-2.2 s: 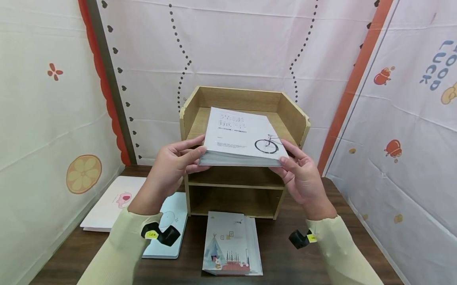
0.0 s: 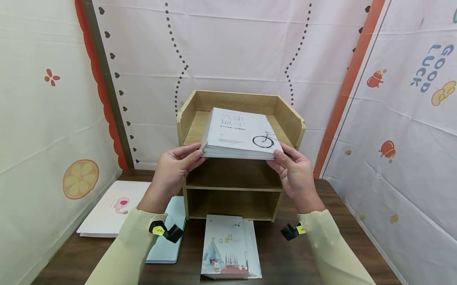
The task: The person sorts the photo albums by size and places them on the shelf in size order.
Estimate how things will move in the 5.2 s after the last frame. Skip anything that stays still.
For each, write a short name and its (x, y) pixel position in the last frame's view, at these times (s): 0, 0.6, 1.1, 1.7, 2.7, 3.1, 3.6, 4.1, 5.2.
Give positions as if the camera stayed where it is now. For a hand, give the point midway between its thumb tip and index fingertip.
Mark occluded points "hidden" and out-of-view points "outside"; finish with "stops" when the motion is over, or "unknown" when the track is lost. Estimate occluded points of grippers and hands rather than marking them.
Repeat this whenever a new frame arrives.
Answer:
left hand: (199, 149) (197, 147) (196, 146) (197, 146) (197, 148) (198, 147) (199, 146) (199, 146) (192, 165)
right hand: (274, 144) (272, 145) (271, 143) (270, 143) (264, 150) (263, 148) (263, 148) (262, 147) (254, 166)

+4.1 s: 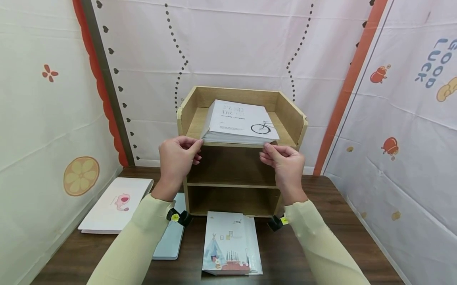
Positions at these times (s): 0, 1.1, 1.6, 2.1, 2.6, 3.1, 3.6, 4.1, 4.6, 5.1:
left hand: (199, 143) (192, 162) (185, 183) (179, 197) (165, 211) (154, 218) (148, 225) (144, 231) (140, 230) (137, 228)
right hand: (263, 144) (255, 163) (243, 180) (234, 191) (223, 205) (212, 218) (203, 228) (191, 234) (180, 234) (176, 234)

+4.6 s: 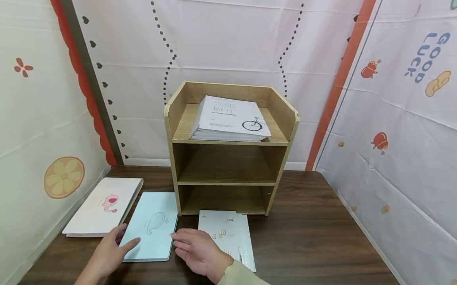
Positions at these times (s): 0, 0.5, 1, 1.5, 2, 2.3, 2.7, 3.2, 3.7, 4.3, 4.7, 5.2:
left hand: (129, 233) (126, 230) (123, 230) (121, 229) (122, 233) (120, 234) (119, 235) (122, 235) (120, 241) stops
right hand: (170, 235) (166, 235) (166, 236) (164, 237) (163, 237) (164, 236) (162, 233) (163, 233) (162, 233) stops

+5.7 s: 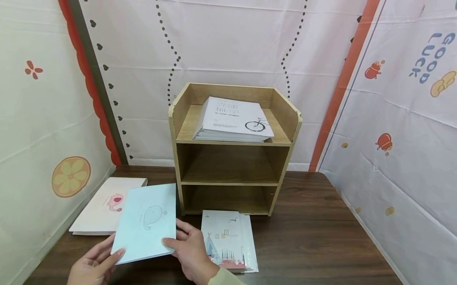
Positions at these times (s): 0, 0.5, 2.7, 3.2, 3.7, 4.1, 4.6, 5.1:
light blue photo album with whale cover: (146, 222) (147, 223) (139, 232) (146, 232) (154, 231) (158, 229) (163, 228) (172, 226)
right hand: (163, 231) (166, 232) (163, 246) (171, 244) (177, 243) (182, 242) (188, 242) (197, 241)

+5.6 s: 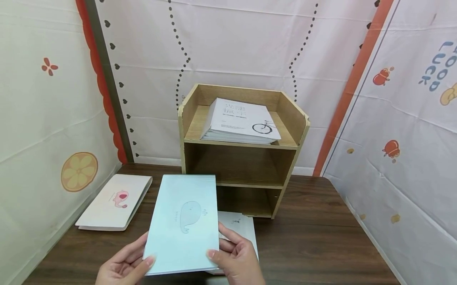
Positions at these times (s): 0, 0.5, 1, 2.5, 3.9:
light blue photo album with whale cover: (185, 222) (191, 221) (196, 221) (209, 214) (207, 207)
left hand: (149, 243) (154, 242) (160, 241) (177, 235) (177, 225)
right hand: (207, 239) (214, 238) (220, 238) (232, 233) (229, 224)

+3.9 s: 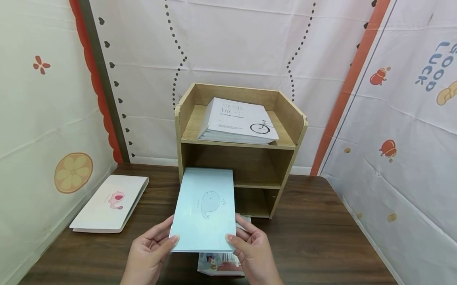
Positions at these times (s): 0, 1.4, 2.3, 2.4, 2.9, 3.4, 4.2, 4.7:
light blue photo album with whale cover: (205, 208) (206, 203) (206, 200) (206, 200) (206, 198) (207, 197) (207, 194) (207, 192)
left hand: (174, 226) (176, 221) (176, 217) (175, 216) (176, 215) (176, 214) (177, 208) (177, 206)
right hand: (227, 225) (226, 219) (226, 216) (226, 215) (226, 214) (226, 212) (226, 208) (226, 206)

